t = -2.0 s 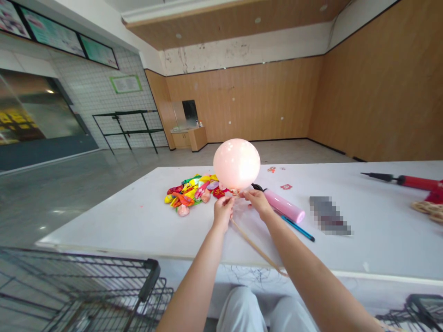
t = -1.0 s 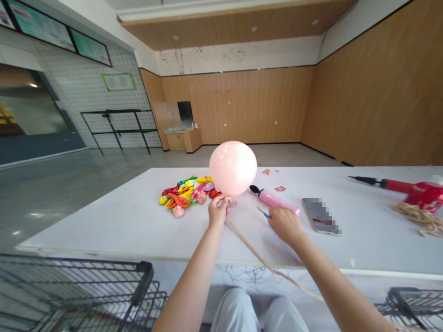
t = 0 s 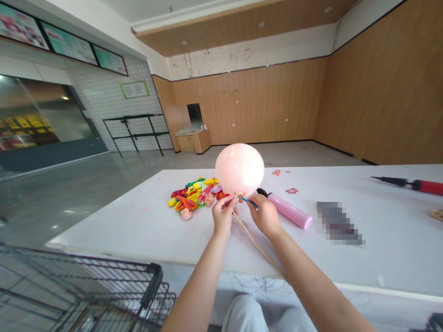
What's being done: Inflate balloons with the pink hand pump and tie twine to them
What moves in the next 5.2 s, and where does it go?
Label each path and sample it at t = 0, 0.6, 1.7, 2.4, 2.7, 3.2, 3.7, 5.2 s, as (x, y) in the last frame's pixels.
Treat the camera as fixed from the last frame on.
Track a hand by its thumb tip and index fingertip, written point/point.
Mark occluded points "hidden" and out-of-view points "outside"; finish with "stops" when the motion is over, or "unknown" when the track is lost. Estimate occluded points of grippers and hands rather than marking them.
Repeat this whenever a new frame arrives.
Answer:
inflated pale pink balloon: (239, 170) (240, 172) (239, 172) (241, 171) (239, 172) (235, 170) (240, 170) (244, 150)
length of tan twine: (260, 248) (262, 251) (268, 261) (268, 261) (264, 255) (263, 255) (261, 261) hidden
blue craft knife: (249, 202) (249, 202) (261, 208) (309, 240) stops
left hand: (238, 199)/(234, 198) (245, 203)/(247, 199) (236, 198)/(237, 203) (234, 197)/(235, 203) (239, 200)/(241, 204) (244, 205)/(246, 205) (244, 222)/(238, 226) (249, 179)/(247, 178)
right hand: (249, 202)/(245, 201) (249, 204)/(244, 203) (264, 211)/(259, 213) (262, 219)/(258, 219) (238, 202)/(242, 207) (252, 194)/(253, 198) (252, 196)/(251, 198) (262, 190)/(260, 189)

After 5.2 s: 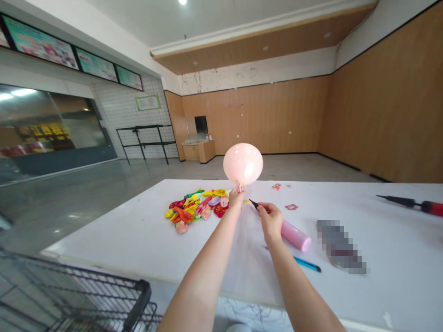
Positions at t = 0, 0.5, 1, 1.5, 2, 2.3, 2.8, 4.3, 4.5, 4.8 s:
pink hand pump: (291, 233) (291, 233) (274, 227) (276, 227) (277, 224) (277, 223) (280, 225) (266, 222) stops
yellow balloon: hidden hidden hidden hidden hidden (194, 200) (225, 205) (236, 215) (236, 214) (232, 208)
left hand: (248, 193)/(245, 193) (233, 225)/(235, 217) (225, 239)/(227, 231) (210, 221)/(213, 216) (187, 212)/(188, 212) (195, 200)/(196, 202) (228, 207)/(227, 204) (235, 210)/(234, 209) (233, 209)/(233, 210) (231, 209)/(227, 200)
right hand: (259, 206)/(258, 205) (257, 209)/(254, 208) (270, 213)/(267, 208) (277, 223)/(275, 221) (278, 223)/(275, 220) (277, 222)/(275, 220) (278, 227)/(278, 221) (266, 208)/(260, 214) stops

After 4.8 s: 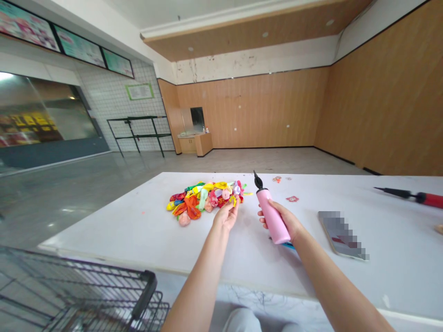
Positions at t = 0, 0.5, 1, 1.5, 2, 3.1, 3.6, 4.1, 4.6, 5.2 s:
pink hand pump: (272, 215) (266, 229) (265, 236) (266, 235) (264, 232) stops
yellow balloon: (235, 200) (224, 194) (220, 195) (225, 195) (227, 192) stops
left hand: (233, 200)/(230, 192) (223, 194)/(221, 191) (222, 192)/(221, 192) (230, 193)/(229, 193) stops
right hand: (267, 202)/(261, 206) (258, 217)/(256, 219) (254, 227)/(255, 229) (255, 225)/(255, 226) (253, 223)/(255, 224) (252, 224)/(252, 223) (254, 218)/(253, 223) (253, 217)/(254, 225) (255, 218)/(253, 224) (253, 222)/(254, 225)

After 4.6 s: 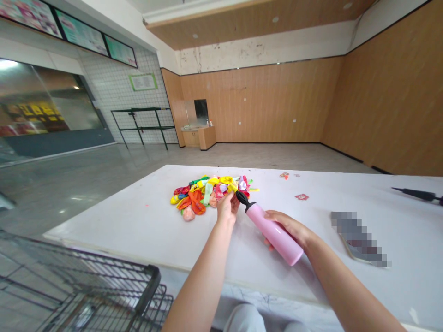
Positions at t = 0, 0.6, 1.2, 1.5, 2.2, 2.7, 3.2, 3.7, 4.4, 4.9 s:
yellow balloon: (232, 187) (232, 186) (230, 185) (232, 187) (231, 189) (230, 189) (230, 188) (229, 189) (222, 188) (213, 180)
left hand: (233, 192)/(232, 191) (233, 190)/(230, 191) (234, 187)/(232, 190) (234, 190)/(231, 191) (234, 191)/(233, 189) (233, 191)/(233, 187) (233, 190)/(235, 186) (232, 190)/(236, 191) (225, 188)/(226, 192) (229, 186)/(229, 191)
right hand: (264, 216)/(261, 222) (263, 220)/(262, 223) (259, 228)/(261, 224) (259, 223)/(260, 228) (261, 225)/(263, 224) (260, 225)/(264, 224) (259, 225)/(261, 223) (254, 227)/(259, 225) (272, 245)/(273, 232) (265, 239)/(268, 224)

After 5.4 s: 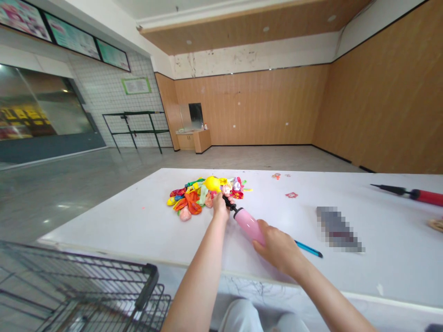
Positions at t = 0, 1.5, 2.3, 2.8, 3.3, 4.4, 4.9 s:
right hand: (258, 241)/(258, 230) (256, 236)/(261, 230) (263, 244)/(263, 228) (254, 242)/(259, 230) (260, 239)/(263, 231) (249, 235)/(251, 223) (264, 246)/(266, 237)

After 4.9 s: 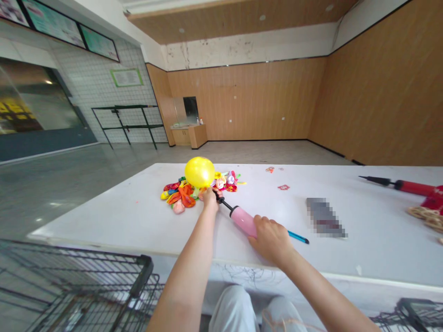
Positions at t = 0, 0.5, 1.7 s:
pink hand pump: (247, 224) (235, 215) (235, 215)
right hand: (254, 235)/(257, 227) (237, 225)/(239, 206) (236, 226)/(244, 219)

